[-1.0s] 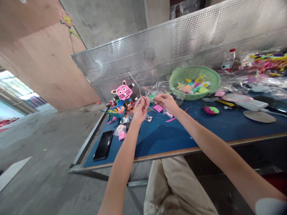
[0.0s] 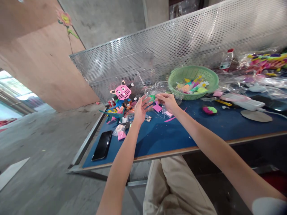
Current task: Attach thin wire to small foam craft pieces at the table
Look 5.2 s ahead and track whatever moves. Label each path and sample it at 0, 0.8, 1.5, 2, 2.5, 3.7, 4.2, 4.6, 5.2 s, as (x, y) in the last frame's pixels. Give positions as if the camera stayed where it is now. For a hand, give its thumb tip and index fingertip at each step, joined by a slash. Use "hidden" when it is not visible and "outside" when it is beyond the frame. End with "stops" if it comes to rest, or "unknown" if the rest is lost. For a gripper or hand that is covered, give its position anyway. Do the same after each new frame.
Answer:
thin wire: (148, 97) (158, 103) (160, 103) (158, 103) (157, 103) (154, 105) stops
left hand: (141, 97)/(146, 96) (153, 107)/(153, 105) (158, 109)/(158, 106) (156, 106)/(157, 107) (154, 105)/(155, 106) stops
right hand: (156, 95)/(156, 97) (161, 97)/(163, 98) (162, 97)/(163, 98) (161, 98)/(161, 99) (160, 98)/(160, 100) (155, 103)/(155, 104) (153, 104)/(151, 105) (155, 103)/(154, 106) (154, 106)/(155, 108)

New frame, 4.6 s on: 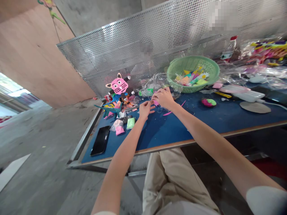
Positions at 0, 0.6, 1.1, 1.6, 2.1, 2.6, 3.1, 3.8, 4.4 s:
right hand: (153, 96)/(152, 100) (152, 100)/(153, 102) (152, 101)/(152, 105) (150, 104)/(148, 105) (150, 99)/(152, 100) (150, 101)/(150, 101) (153, 98)/(153, 100) (154, 101)/(151, 101) (154, 97)/(151, 101)

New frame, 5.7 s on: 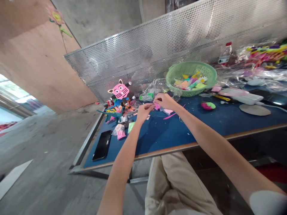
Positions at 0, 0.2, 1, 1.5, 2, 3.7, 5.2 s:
thin wire: (154, 103) (154, 103) (152, 104) (151, 103) (151, 104) (149, 108) (149, 106)
left hand: (155, 106)/(155, 106) (154, 106)/(155, 106) (151, 105)/(152, 105) (150, 104)/(151, 103) (150, 105)/(151, 104) (148, 103)/(148, 104) (150, 107)/(151, 103)
right hand: (155, 101)/(154, 104) (154, 101)/(154, 104) (155, 101)/(155, 104) (151, 104)/(153, 105) (152, 105)/(154, 107) (149, 109)/(151, 111) (150, 109)/(151, 111)

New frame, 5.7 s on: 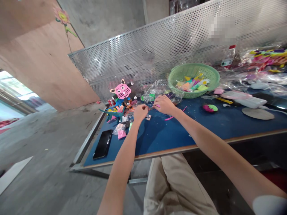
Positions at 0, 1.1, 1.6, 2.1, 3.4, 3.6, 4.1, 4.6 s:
right hand: (153, 106)/(154, 108) (150, 109)/(150, 110) (150, 111)/(149, 112) (151, 108)/(151, 109) (152, 111)/(150, 110) (152, 111)/(151, 110) (154, 110)/(151, 111) (155, 110)/(153, 113)

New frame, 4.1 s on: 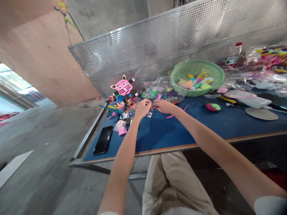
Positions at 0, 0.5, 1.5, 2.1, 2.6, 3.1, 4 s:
right hand: (155, 108)/(152, 109) (156, 108)/(154, 111) (154, 109)/(153, 110) (154, 109)/(153, 109) (153, 107)/(153, 108) (155, 104)/(154, 104) (156, 99)/(155, 101)

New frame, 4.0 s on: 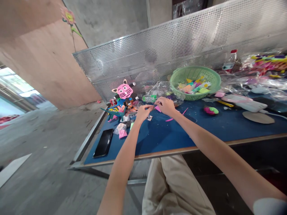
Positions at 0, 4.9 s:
thin wire: (154, 105) (146, 101)
left hand: (152, 107)/(155, 107) (128, 97)/(127, 92)

